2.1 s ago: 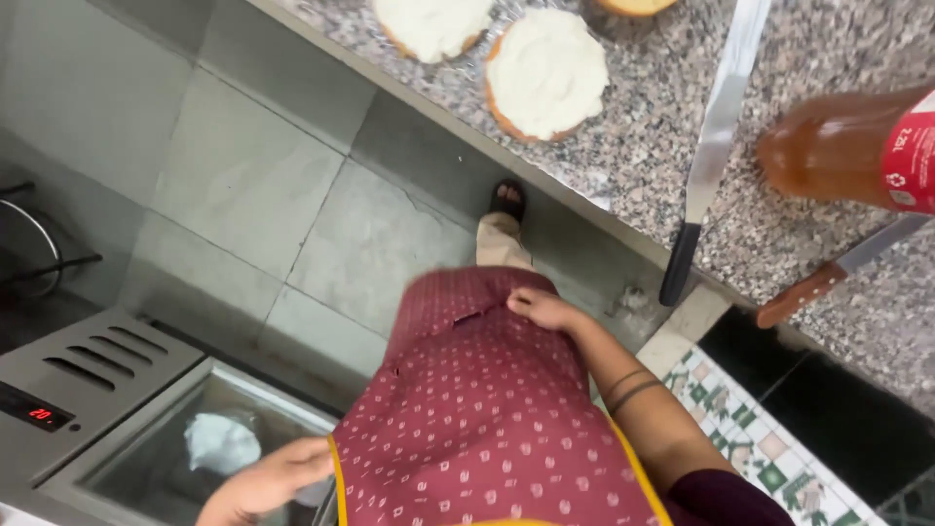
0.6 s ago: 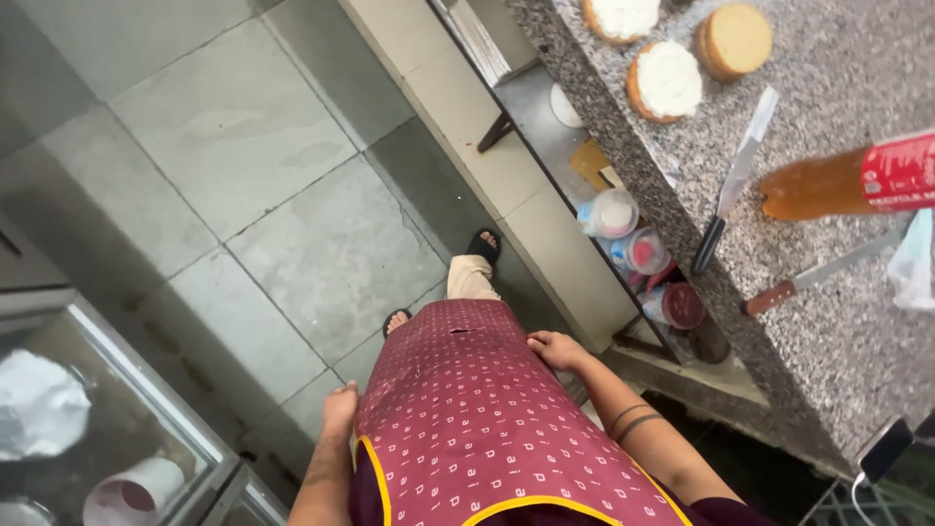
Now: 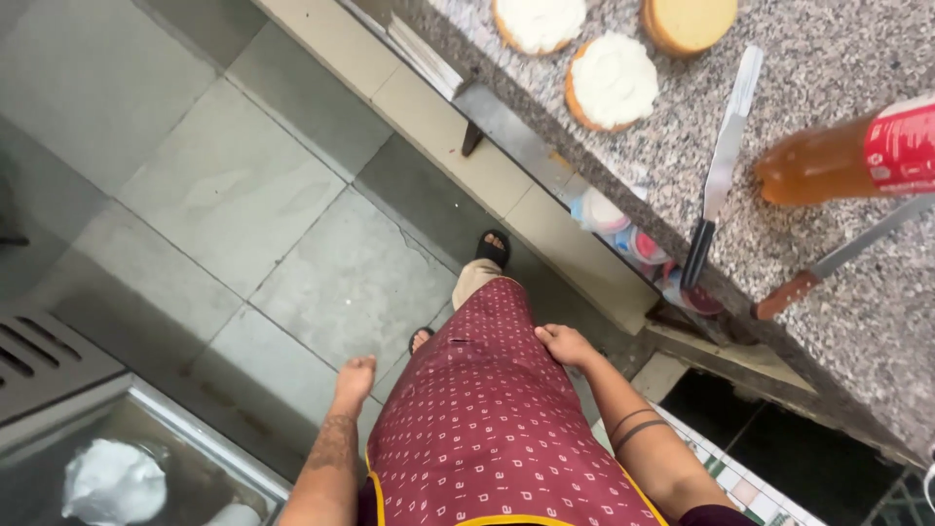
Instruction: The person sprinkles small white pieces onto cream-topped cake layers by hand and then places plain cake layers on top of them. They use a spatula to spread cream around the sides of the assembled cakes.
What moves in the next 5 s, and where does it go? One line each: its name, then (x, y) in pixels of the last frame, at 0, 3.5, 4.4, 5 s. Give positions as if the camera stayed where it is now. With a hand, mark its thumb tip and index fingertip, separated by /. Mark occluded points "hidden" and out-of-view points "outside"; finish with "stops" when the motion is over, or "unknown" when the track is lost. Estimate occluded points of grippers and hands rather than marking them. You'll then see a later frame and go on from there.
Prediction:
right hand: (536, 328)/(539, 332) (103, 56)/(92, 57) outside outside

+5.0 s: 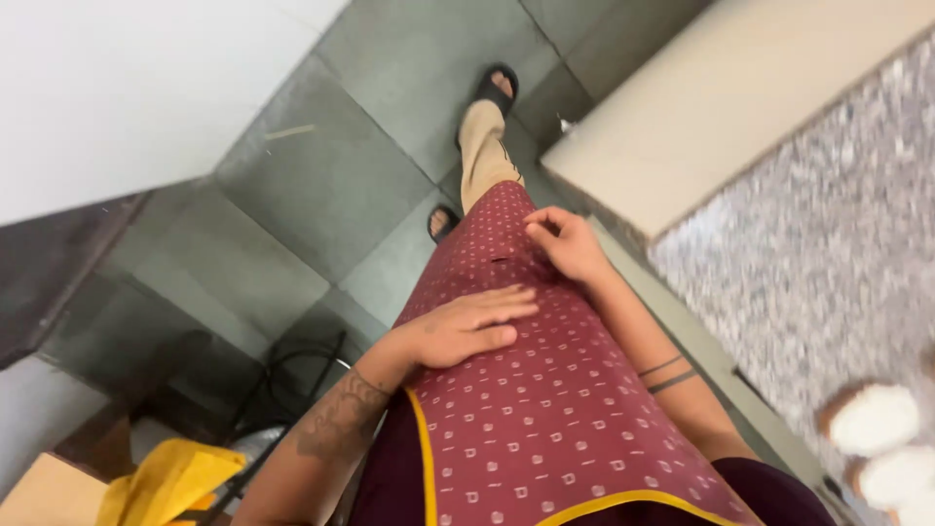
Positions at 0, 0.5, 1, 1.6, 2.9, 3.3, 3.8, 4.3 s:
left hand: (510, 337)/(537, 315) (520, 92)/(509, 100) outside outside outside outside outside outside
right hand: (533, 226)/(532, 219) outside outside outside outside outside outside outside

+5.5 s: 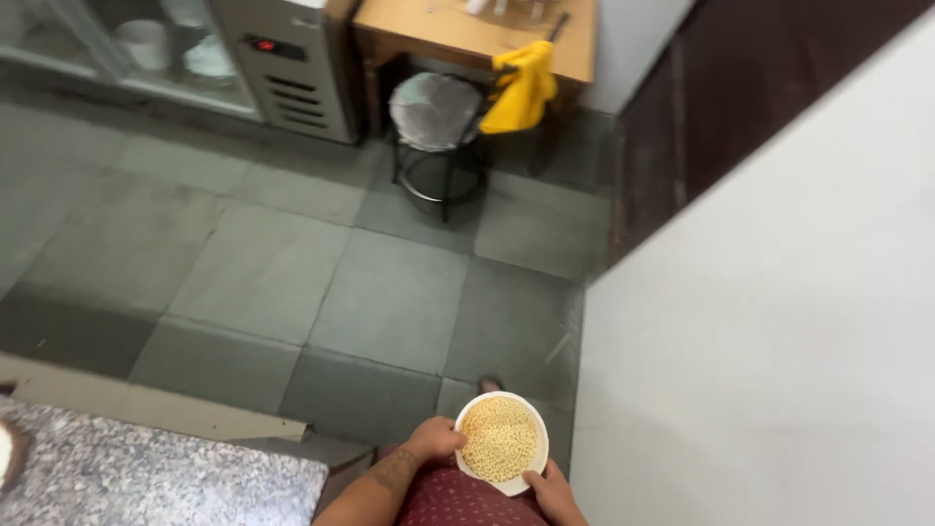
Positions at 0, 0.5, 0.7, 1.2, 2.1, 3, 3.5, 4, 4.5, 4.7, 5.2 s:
white plastic tub of white chocolate chips: (501, 441) (459, 296) (353, 318) (157, 416) (143, 369) hidden hidden hidden hidden hidden hidden
left hand: (460, 442)/(461, 435) (419, 323)/(412, 318) (321, 361)/(323, 358) (196, 434)/(214, 430) (181, 419)/(189, 406) unknown
right hand: (526, 467)/(529, 453) (487, 307)/(485, 303) (396, 293)/(399, 294) (183, 389)/(135, 362) (111, 335)/(98, 347) (248, 54)/(244, 59) outside outside outside outside outside

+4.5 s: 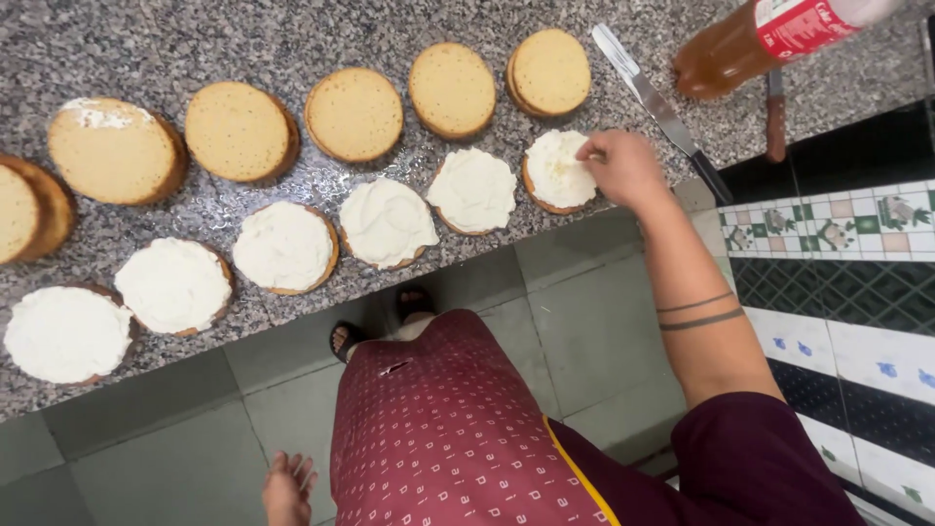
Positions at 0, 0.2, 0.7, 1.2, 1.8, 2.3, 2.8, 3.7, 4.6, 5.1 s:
left hand: (279, 454)/(284, 453) (296, 470)/(304, 469) (249, 473)/(259, 471) (74, 478)/(87, 478) outside outside outside outside outside outside
right hand: (589, 162)/(584, 155) (602, 140)/(594, 132) (516, 169)/(510, 161) (438, 206)/(443, 195) outside outside outside outside outside outside

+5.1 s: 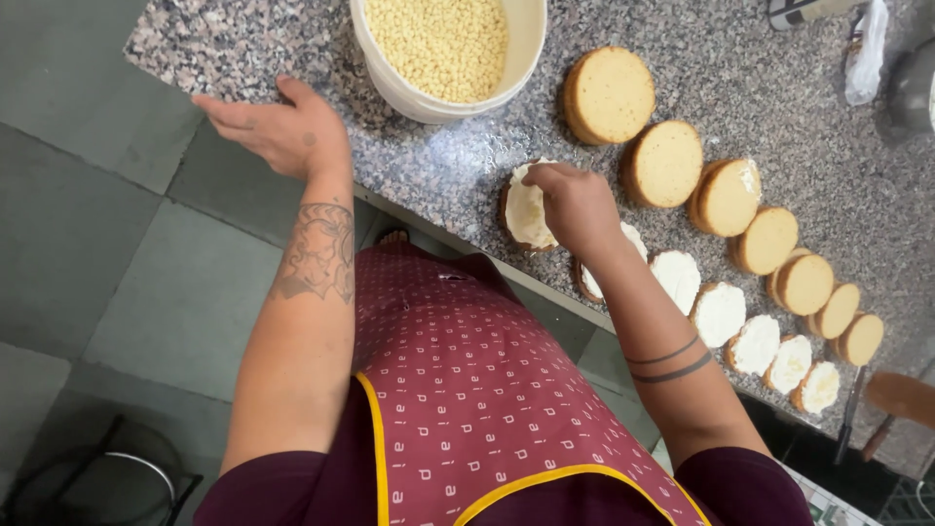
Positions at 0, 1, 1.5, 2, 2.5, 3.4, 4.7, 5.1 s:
right hand: (549, 188)/(527, 183) (632, 162)/(631, 149) (421, 57)/outside (457, 27)/(444, 6) (711, 134)/(705, 118) (659, 278)/(657, 268) (663, 277)/(662, 267) (660, 264)/(658, 256)

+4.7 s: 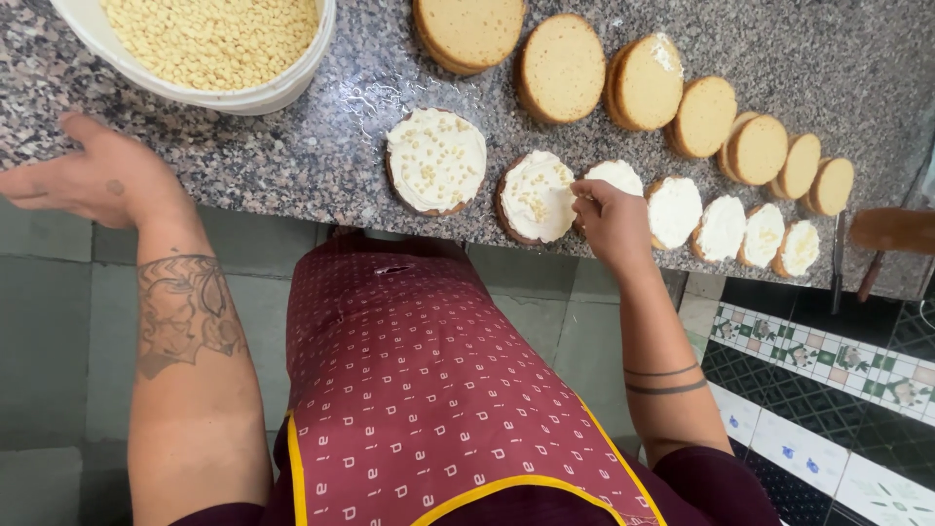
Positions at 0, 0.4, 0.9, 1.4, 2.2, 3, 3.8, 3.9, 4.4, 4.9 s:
left hand: (67, 130)/outside (67, 127)/outside (66, 126)/outside (65, 124)/outside (70, 130)/outside (65, 123)/(46, 154) (68, 124)/(35, 156) (69, 123)/(32, 155) (76, 124)/(18, 160) (56, 122)/outside
right hand: (577, 202)/(575, 191) (570, 189)/(565, 181) (555, 168)/(547, 154) (540, 227)/(537, 215) (562, 160)/(560, 147) (584, 223)/(577, 215) (567, 195)/(551, 177) (571, 191)/(553, 174) (609, 154)/(598, 147) (203, 60)/outside

